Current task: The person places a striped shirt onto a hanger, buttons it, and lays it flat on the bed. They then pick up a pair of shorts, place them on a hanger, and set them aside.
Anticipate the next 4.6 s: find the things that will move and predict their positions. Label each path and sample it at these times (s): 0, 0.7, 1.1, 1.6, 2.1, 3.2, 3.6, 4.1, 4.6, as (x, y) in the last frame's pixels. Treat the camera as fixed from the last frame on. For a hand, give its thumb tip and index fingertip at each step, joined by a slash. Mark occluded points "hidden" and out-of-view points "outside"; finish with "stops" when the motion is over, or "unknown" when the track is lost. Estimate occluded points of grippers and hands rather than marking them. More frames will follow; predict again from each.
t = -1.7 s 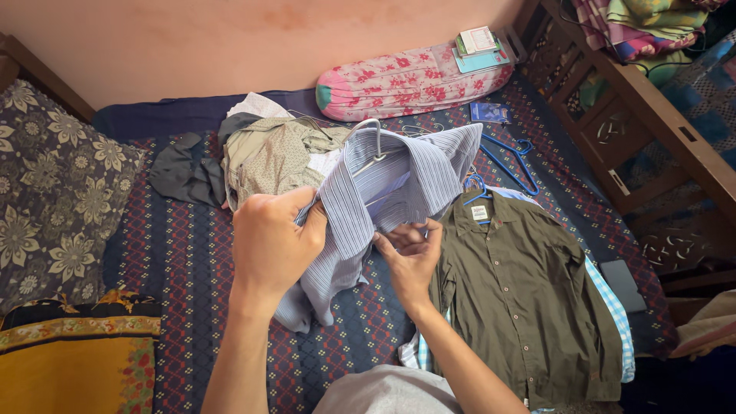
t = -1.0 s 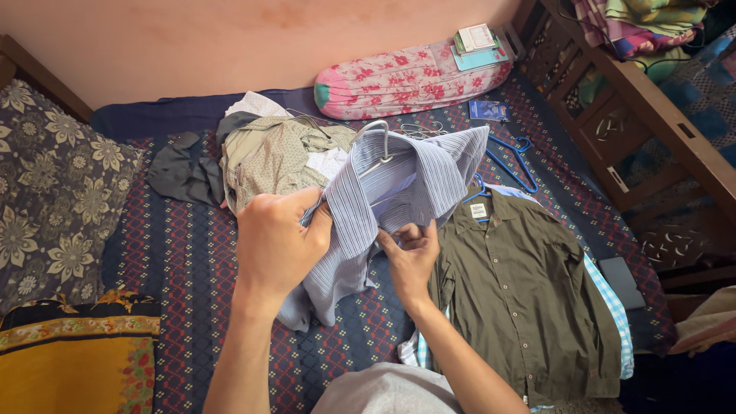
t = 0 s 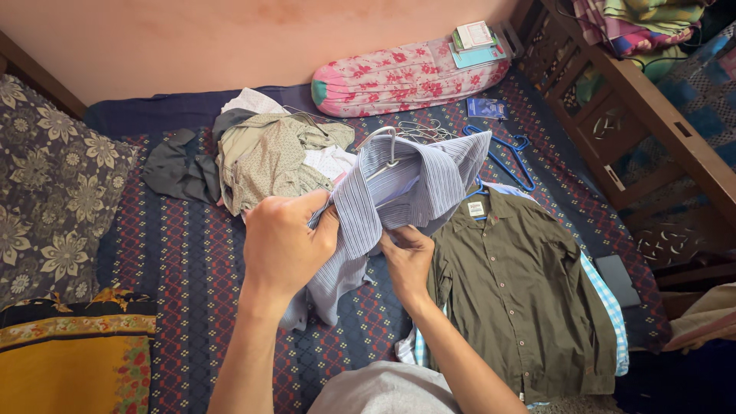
silver metal hanger: (392, 162) (393, 167) (396, 169) (396, 171) (392, 171) (383, 168) (380, 177) (367, 167) (366, 164)
right hand: (378, 231)/(380, 223) (374, 234)/(375, 232) (376, 232)/(376, 232) (377, 230)/(376, 233) (377, 230)/(376, 235) (381, 224)/(378, 231) (375, 227)/(370, 232) (391, 205)/(390, 204) (359, 230)/(361, 221)

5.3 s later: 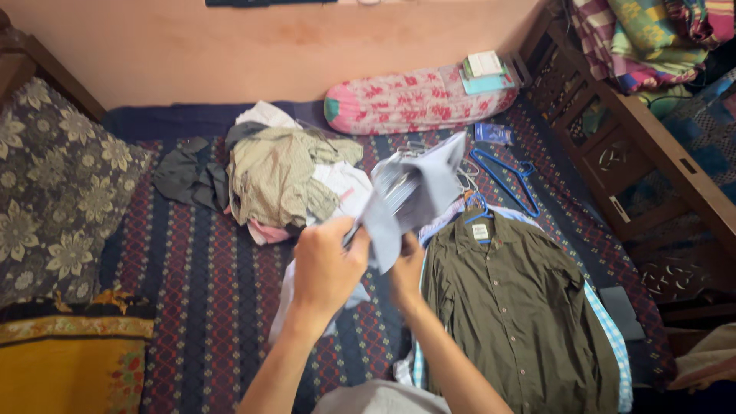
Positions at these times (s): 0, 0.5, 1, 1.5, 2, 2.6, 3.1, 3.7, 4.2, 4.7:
blue striped shirt: (385, 224) (422, 209) (605, 269) (374, 284) (355, 279) (363, 275) (359, 281) (357, 275) (358, 271) (359, 268)
silver metal hanger: (400, 184) (343, 223) (301, 252) (270, 274) (260, 278) stops
left hand: (365, 222)/(355, 235) (565, 58)/(561, 75) (586, 54)/(595, 26) (282, 300)/(281, 286) (235, 340)/(227, 335) (297, 298)/(299, 296) (299, 311)/(301, 309) (300, 303)/(301, 300) stops
right hand: (382, 238)/(384, 233) (517, 307)/(529, 303) (542, 321)/(524, 310) (496, 351)/(496, 360) (435, 285)/(433, 270) (431, 261)/(427, 259) (374, 286)/(365, 281) (373, 286)/(366, 275) (370, 284)/(366, 271) (335, 286)/(332, 284)

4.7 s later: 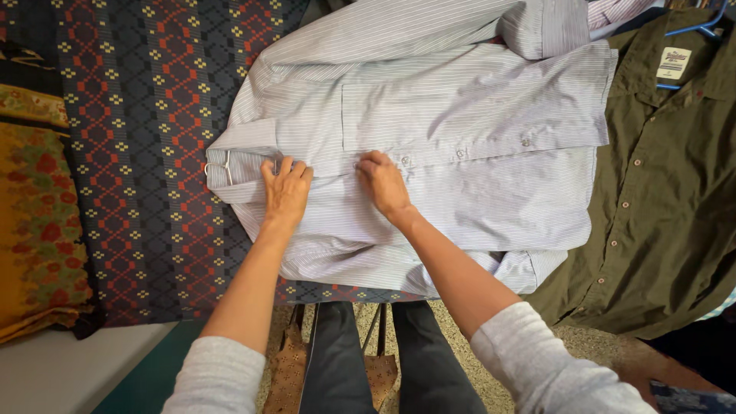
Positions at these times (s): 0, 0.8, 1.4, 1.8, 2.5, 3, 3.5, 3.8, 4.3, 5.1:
blue striped shirt: (408, 152) (406, 146) (405, 143) (420, 144) (424, 147) (423, 144) (420, 146) (419, 141) (415, 141) (413, 141)
left hand: (305, 178)/(309, 172) (306, 178)/(311, 171) (306, 166)/(307, 155) (313, 150)/(316, 148) (317, 153)/(319, 151) (313, 152)/(318, 148) (313, 163)/(315, 158) (310, 169)/(315, 158) stops
right hand: (361, 173)/(358, 167) (354, 162)/(354, 157) (320, 169)/(325, 167) (318, 167)/(316, 169) (326, 165)/(322, 167) (326, 159)/(322, 163) (326, 162)/(322, 167) (324, 164)/(321, 166) (322, 172)/(315, 153) (323, 160)/(322, 157)

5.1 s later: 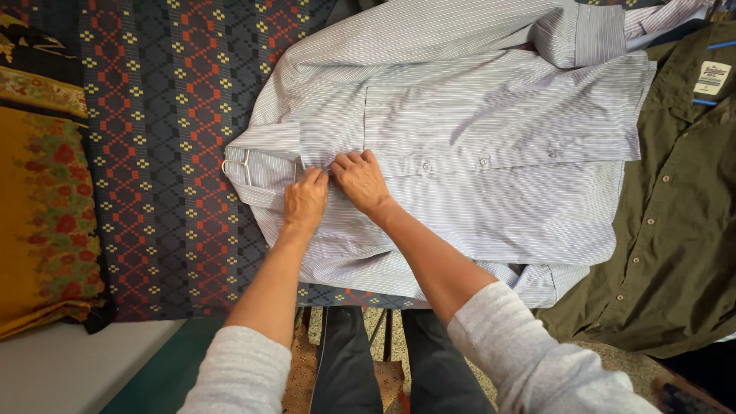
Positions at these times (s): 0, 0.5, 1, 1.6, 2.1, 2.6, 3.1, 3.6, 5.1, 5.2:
blue striped shirt: (431, 159) (437, 154) (435, 155) (429, 158) (427, 159) (418, 162) (409, 164) (411, 164) (413, 176) (416, 179)
left hand: (323, 184)/(325, 175) (330, 186)/(325, 174) (326, 184)/(323, 172) (326, 181)/(324, 171) (331, 195)/(330, 168) (331, 202)/(321, 168) (325, 206)/(311, 168) (337, 217)/(313, 170) (346, 242)/(316, 203) (345, 255)/(323, 223)
right hand: (338, 175)/(337, 171) (337, 173)/(337, 169) (333, 175)/(336, 174) (338, 183)/(331, 170) (350, 205)/(362, 168) (360, 207)/(375, 171) (385, 208)/(407, 170) (443, 188)/(480, 160) (523, 191)/(559, 184) (518, 207)/(555, 197)

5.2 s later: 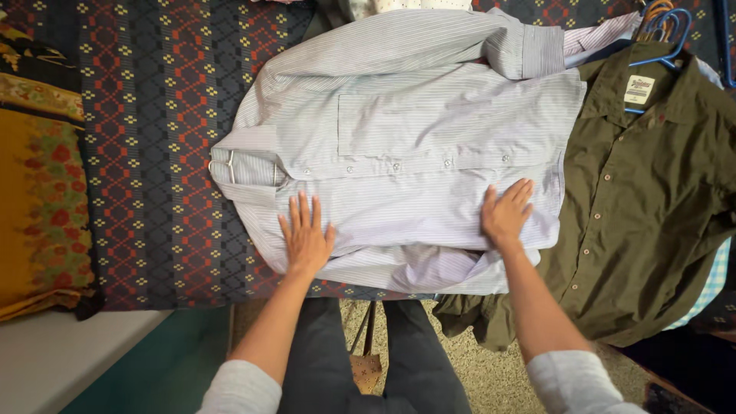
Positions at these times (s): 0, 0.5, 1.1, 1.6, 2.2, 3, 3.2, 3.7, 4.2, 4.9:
blue striped shirt: (399, 161) (386, 194) outside hidden hidden hidden hidden hidden hidden hidden
silver metal hanger: (231, 166) (231, 166) (347, 199) hidden hidden hidden hidden hidden hidden hidden
left hand: (332, 226)/(313, 197) (257, 248)/(257, 255) outside unknown
right hand: (490, 190)/(525, 183) (438, 259)/(471, 234) outside unknown

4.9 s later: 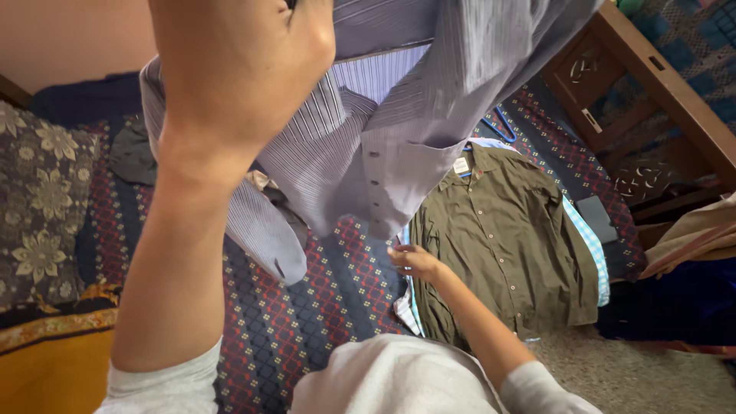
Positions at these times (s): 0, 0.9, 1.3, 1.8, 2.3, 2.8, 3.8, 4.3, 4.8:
blue striped shirt: hidden (396, 123) (413, 127) (415, 127) (403, 136) (420, 196) (595, 240) (654, 398) (636, 324)
silver metal hanger: hidden outside outside outside (427, 18) (457, 147) hidden hidden hidden
right hand: (391, 250)/(394, 246) (398, 225)/(404, 214) (389, 211)/(388, 209) (395, 226)/(396, 220) (433, 216)/(441, 210) (466, 163)/(482, 112) unknown

